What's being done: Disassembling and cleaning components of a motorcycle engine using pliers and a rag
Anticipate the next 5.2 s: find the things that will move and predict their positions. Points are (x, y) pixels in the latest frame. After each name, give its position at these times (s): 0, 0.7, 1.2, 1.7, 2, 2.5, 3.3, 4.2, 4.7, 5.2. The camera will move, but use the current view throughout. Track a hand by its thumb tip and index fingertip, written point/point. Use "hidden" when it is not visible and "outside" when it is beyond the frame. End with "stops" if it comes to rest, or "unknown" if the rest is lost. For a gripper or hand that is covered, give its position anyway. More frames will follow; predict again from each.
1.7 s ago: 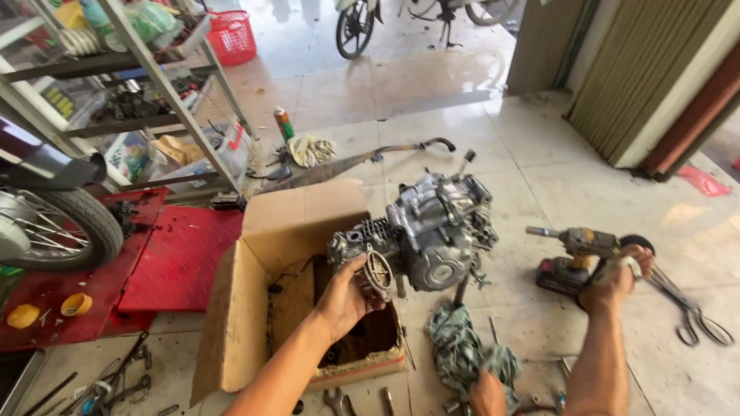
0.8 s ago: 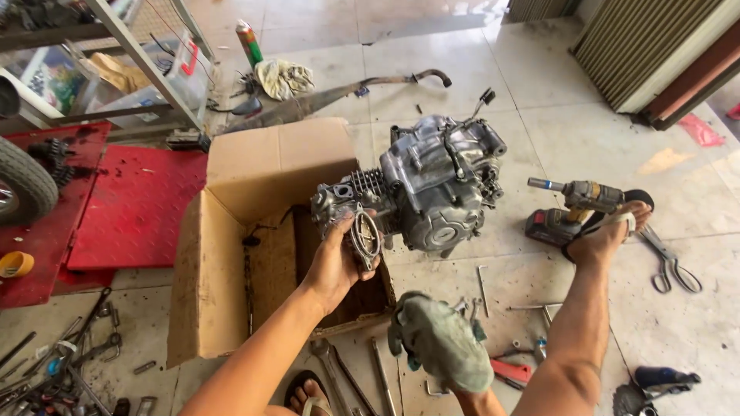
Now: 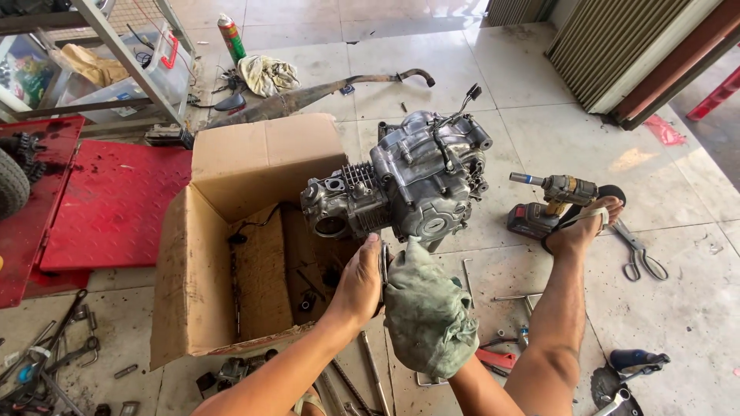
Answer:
round metal engine cover: (383, 268) (397, 256) (391, 280) (394, 271) (396, 286) (393, 283) (389, 292) (401, 289) (400, 292) (408, 284)
green rag: (427, 312) (447, 280) (452, 307) (447, 319) (444, 296) (450, 323) (451, 314) (439, 323) stops
left hand: (375, 233)/(383, 238) (403, 259)/(398, 277) (380, 247)/(391, 260) (404, 274)/(395, 285) (390, 277)/(386, 292) (383, 261)/(380, 288) (385, 261)/(392, 284) (408, 283)/(397, 288) (396, 269)/(390, 295) (407, 282)/(400, 293)
right hand: (567, 203)/(630, 196) (587, 184)/(622, 190) (601, 189)/(616, 195) (604, 189)/(612, 196) (602, 191)/(611, 199) (600, 191)/(607, 199) stops

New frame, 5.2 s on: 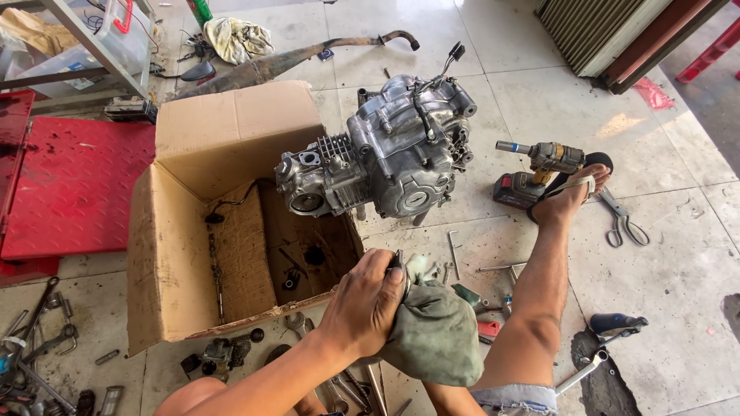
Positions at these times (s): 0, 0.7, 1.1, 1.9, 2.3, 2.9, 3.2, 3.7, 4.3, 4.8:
round metal engine cover: (400, 270) (400, 287) (410, 286) (405, 284) (354, 256) (332, 249) (301, 277) (227, 296) (305, 312) (301, 309)
green rag: (432, 325) (450, 313) (443, 339) (443, 337) (371, 285) stops
red utility knife: (487, 330) (487, 330) (487, 330) (487, 330) (487, 330) (455, 360) (422, 363) (250, 366) (280, 292) (342, 270)
left hand: (399, 270)/(393, 279) (398, 298)/(411, 263) (415, 298)/(416, 258) (410, 300)/(407, 260) (346, 244)/(363, 231) (343, 259)/(339, 223) (309, 294)/(304, 257) (232, 305)/(223, 274) (315, 333)/(298, 291) (313, 328)/(295, 290)
right hand: (603, 167)/(608, 170) (610, 167)/(613, 171) (610, 169)/(613, 174) (608, 165)/(606, 170) (502, 255)/(512, 253) (460, 352)/(454, 353) (439, 333)/(420, 339) (343, 384)/(335, 344) (343, 366)/(338, 335) (348, 360)/(349, 316)

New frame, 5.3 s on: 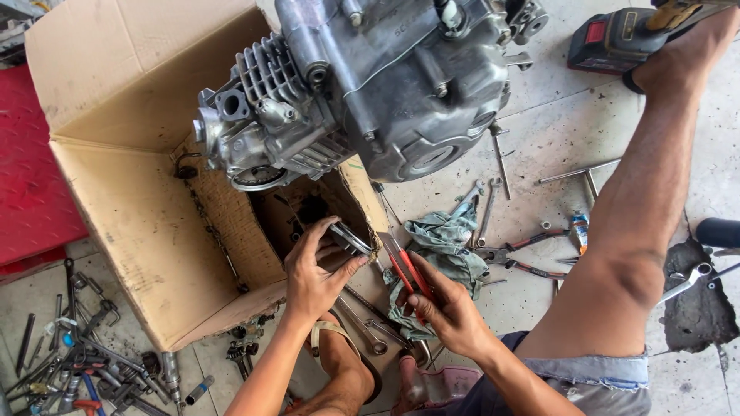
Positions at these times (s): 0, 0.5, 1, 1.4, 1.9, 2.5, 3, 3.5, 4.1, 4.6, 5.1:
round metal engine cover: (348, 240) (350, 237) (351, 246) (351, 246) (346, 253) (339, 263) (339, 262) (350, 269) (343, 263) stops
red utility knife: (404, 269) (413, 258) (420, 251) (415, 249) (408, 247) (402, 253) (397, 251) (395, 238) (404, 250) (411, 259) (411, 260)
left hand: (366, 260)/(337, 218) (363, 257)/(340, 215) (365, 266)/(337, 236) (363, 264)/(341, 226) (359, 266)/(338, 247) (377, 300)/(333, 265) (379, 291)/(329, 257) (379, 281)/(337, 264) (386, 291)/(333, 250) (386, 294)/(338, 255) (384, 289)/(342, 262)
right hand: (410, 300)/(409, 255) (411, 290)/(402, 255) (408, 290)/(396, 259) (408, 290)/(394, 261) (405, 286)/(387, 262) (401, 291)/(381, 274) (399, 298)/(380, 274) (393, 281)/(376, 257) (404, 298)/(388, 275) stops

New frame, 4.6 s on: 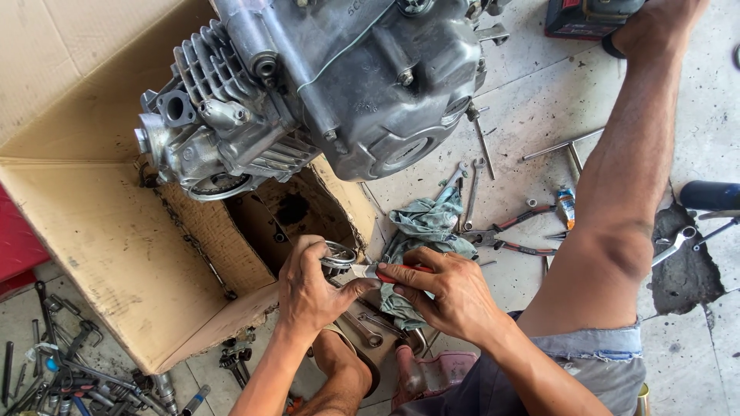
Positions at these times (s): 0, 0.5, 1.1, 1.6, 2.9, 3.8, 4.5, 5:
round metal engine cover: (336, 258) (338, 253) (337, 253) (339, 261) (369, 268) (379, 279) (364, 290) (363, 292)
red utility knife: (390, 274) (390, 270) (389, 270) (390, 269) outside outside hidden hidden
left hand: (379, 286)/(328, 246) (377, 280)/(333, 253) (374, 276)/(331, 251) (377, 275)/(333, 249) (353, 313)/(388, 218) (371, 324)/(389, 235) (357, 305)/(390, 266) (350, 260)/(372, 285)
right hand: (399, 290)/(381, 267) (398, 285)/(380, 269) (397, 279)/(378, 262) (398, 275)/(380, 265) (414, 278)/(420, 239) (420, 279)/(422, 233) (419, 294)/(419, 256) (407, 279)/(407, 259)

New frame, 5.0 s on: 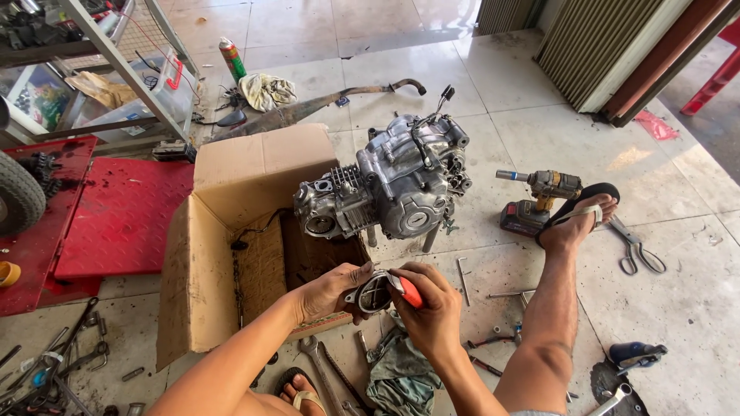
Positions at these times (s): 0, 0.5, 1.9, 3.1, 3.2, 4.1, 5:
round metal engine cover: (372, 294) (380, 293) (362, 281) (362, 267) (365, 259) (398, 270) (397, 286)
green rag: (400, 376) (400, 376) (400, 376) (438, 363) (423, 369) (427, 328) (408, 368)
red utility knife: (406, 289) (414, 282) (457, 312) (458, 287) stops
black rubber O-ring: (376, 294) (390, 295) hidden (393, 337) hidden hidden hidden
left hand: (371, 266)/(375, 300) (383, 274)/(391, 285) (368, 287)/(366, 261) (367, 251)/(376, 241) (370, 244)/(377, 237) (401, 259)/(401, 264) (396, 262)/(407, 263)
right hand: (393, 291)/(394, 273) (402, 286)/(407, 280) (463, 320)/(462, 321) (587, 200)/(580, 206) (614, 197)/(621, 207) (612, 192)/(621, 199) (604, 198)/(612, 204)

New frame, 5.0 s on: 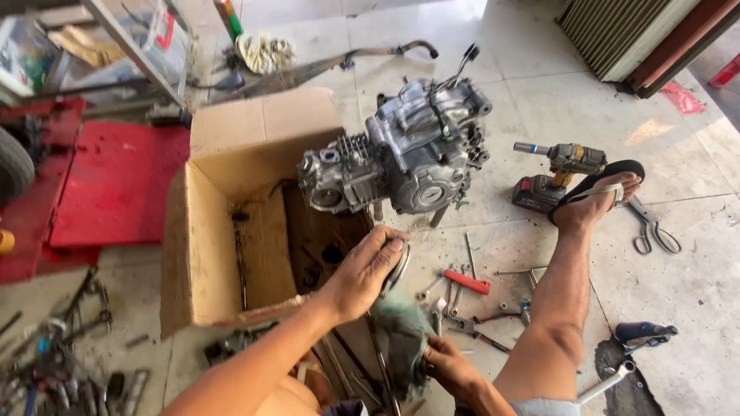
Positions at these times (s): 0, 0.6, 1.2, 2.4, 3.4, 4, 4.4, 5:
round metal engine cover: (397, 267) (372, 240) (379, 257) (397, 260) (410, 254) (406, 248) (402, 248) (387, 250)
green rag: (402, 337) (435, 340) (412, 306) (401, 301) (435, 296) (415, 296) (416, 274) (454, 277)
left hand: (398, 242)/(409, 242) (359, 210)/(386, 223) (367, 222)/(379, 231) (387, 230)/(384, 249) (419, 269)/(428, 241) (406, 238)/(395, 236) (394, 224)/(387, 232) (381, 223)/(392, 236)
right hand: (630, 177)/(635, 183) (570, 183)/(635, 179) (572, 191)/(635, 181) (398, 296)/(401, 278) (437, 269)/(440, 259) (410, 285)/(418, 272) (401, 281)/(413, 274) (448, 265)/(467, 265)

